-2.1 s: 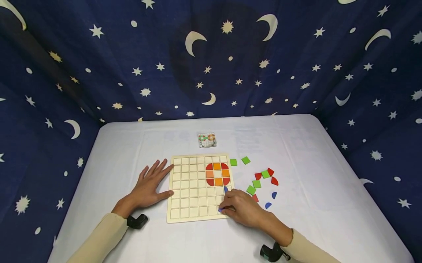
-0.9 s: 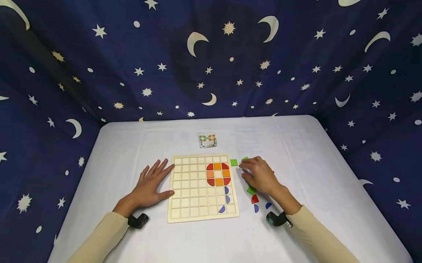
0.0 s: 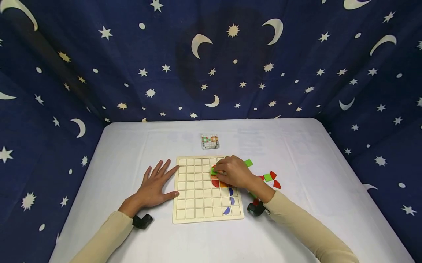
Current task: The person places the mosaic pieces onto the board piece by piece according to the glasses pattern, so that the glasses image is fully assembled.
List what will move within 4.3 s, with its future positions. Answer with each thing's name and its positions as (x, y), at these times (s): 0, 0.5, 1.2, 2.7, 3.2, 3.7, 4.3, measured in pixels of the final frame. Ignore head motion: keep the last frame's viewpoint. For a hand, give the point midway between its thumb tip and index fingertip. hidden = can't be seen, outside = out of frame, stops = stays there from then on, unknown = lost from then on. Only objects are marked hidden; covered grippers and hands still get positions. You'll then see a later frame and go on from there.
green square tile: (214, 171) (207, 176) stops
red quarter-circle tile: (261, 178) (261, 178) (261, 178) (261, 178) (260, 179) (246, 189) (244, 187)
right hand: (215, 174) (210, 180) (240, 167) (210, 178) (258, 181) (252, 180) (240, 190)

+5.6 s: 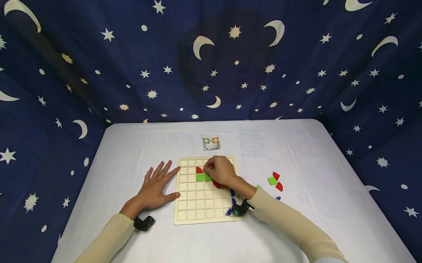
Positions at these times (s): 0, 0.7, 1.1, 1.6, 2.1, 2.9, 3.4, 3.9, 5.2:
green square tile: (272, 180) hidden hidden (258, 186) (229, 174) (192, 170) stops
red quarter-circle tile: (276, 176) (276, 176) (276, 176) (276, 176) (276, 176) (276, 176) (269, 175) (265, 175) (184, 172)
right hand: (205, 170) (270, 184) (264, 182) (261, 187) (227, 177) (197, 173) (248, 172) (263, 176) (184, 171)

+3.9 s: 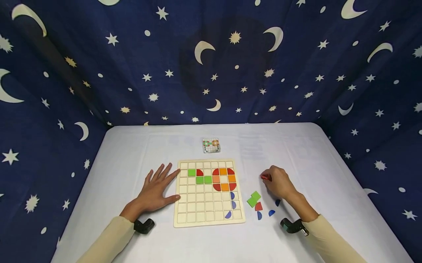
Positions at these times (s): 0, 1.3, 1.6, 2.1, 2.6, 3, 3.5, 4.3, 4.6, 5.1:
green square tile: (252, 202) hidden hidden (251, 201) (252, 203) (247, 195) (199, 181) (183, 181) stops
red quarter-circle tile: (264, 177) (184, 174) stops
right hand: (263, 179) (185, 173) (206, 175) (249, 201) (251, 207) (245, 198) (199, 183) (185, 184) (216, 181) (266, 188)

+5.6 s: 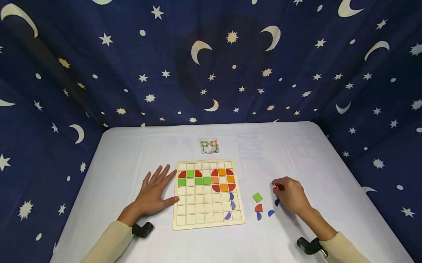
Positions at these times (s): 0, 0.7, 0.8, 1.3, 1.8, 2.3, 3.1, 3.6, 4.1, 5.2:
green square tile: (257, 197) (257, 197) (257, 197) (257, 197) (257, 197) (257, 197) (256, 196) (233, 189) (191, 190) (190, 191)
red quarter-circle tile: (277, 188) (226, 164) (220, 165) (189, 187) (183, 191) stops
right hand: (275, 189) (226, 165) (218, 169) (188, 190) (182, 192) (182, 193) (253, 199) (231, 192) (187, 195) (190, 196)

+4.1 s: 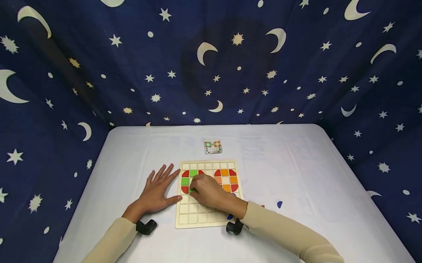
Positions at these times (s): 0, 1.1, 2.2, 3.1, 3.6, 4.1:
red quarter-circle tile: hidden hidden (263, 207) (202, 189) stops
right hand: (190, 194) (192, 195) (258, 211) (202, 190) (202, 191) (251, 194)

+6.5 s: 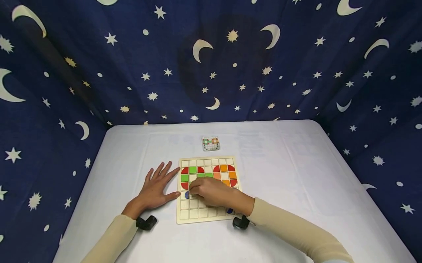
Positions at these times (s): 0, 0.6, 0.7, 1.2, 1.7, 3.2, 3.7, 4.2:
blue half-circle tile: (269, 218) (269, 218) (269, 218) (269, 218) (256, 215) (187, 202) stops
right hand: (191, 198) (250, 210) (257, 214) (270, 223) (256, 220) (184, 208) (187, 206) (251, 203)

